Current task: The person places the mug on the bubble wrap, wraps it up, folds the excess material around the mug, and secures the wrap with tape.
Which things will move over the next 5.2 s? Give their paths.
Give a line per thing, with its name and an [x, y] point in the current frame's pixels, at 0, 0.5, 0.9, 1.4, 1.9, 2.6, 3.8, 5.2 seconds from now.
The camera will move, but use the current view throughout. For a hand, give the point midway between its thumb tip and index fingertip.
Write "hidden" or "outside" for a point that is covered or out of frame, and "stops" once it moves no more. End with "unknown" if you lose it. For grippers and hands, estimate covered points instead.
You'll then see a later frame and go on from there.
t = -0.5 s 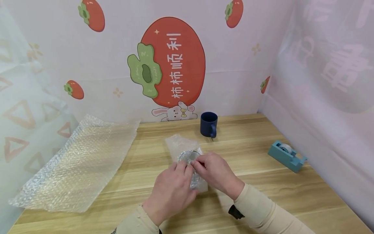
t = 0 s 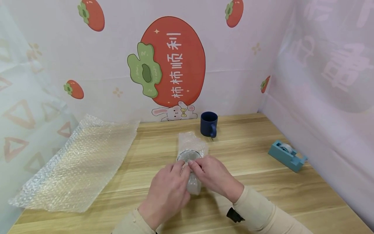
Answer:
white mug with black rim: [189, 163] [189, 161] [192, 161] [192, 165] [191, 174] stops
bubble wrap sheet: [191, 157] [192, 152] [199, 153] [203, 158] [199, 172] [200, 172] [196, 176] [199, 173]
left hand: [183, 178] [191, 175] [188, 175] [183, 180] [180, 180] stops
right hand: [191, 171] [188, 170] [188, 174] [182, 181] [205, 169] [204, 157] [207, 160] [213, 151]

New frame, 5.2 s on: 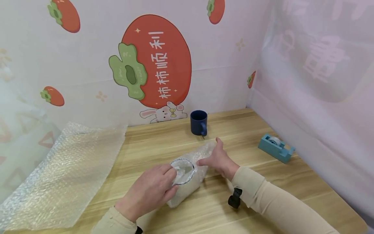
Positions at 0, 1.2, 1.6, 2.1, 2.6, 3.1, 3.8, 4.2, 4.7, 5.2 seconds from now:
bubble wrap sheet: [191, 174] [183, 177] [177, 179] [174, 177] [176, 177] [176, 176] [174, 176] [175, 175] stops
left hand: [170, 185] [169, 183] [169, 183] [171, 181] [172, 177] [174, 177] [171, 174] [173, 176] [172, 173] [173, 169]
right hand: [205, 150] [185, 153] [174, 164] [171, 171] [173, 175] [173, 177] [177, 172] [179, 169] [176, 172] [177, 171]

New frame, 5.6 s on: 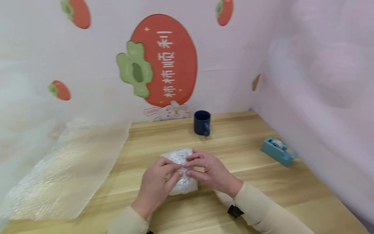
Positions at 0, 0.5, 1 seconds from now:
right hand: [182, 172] [214, 149] [286, 141]

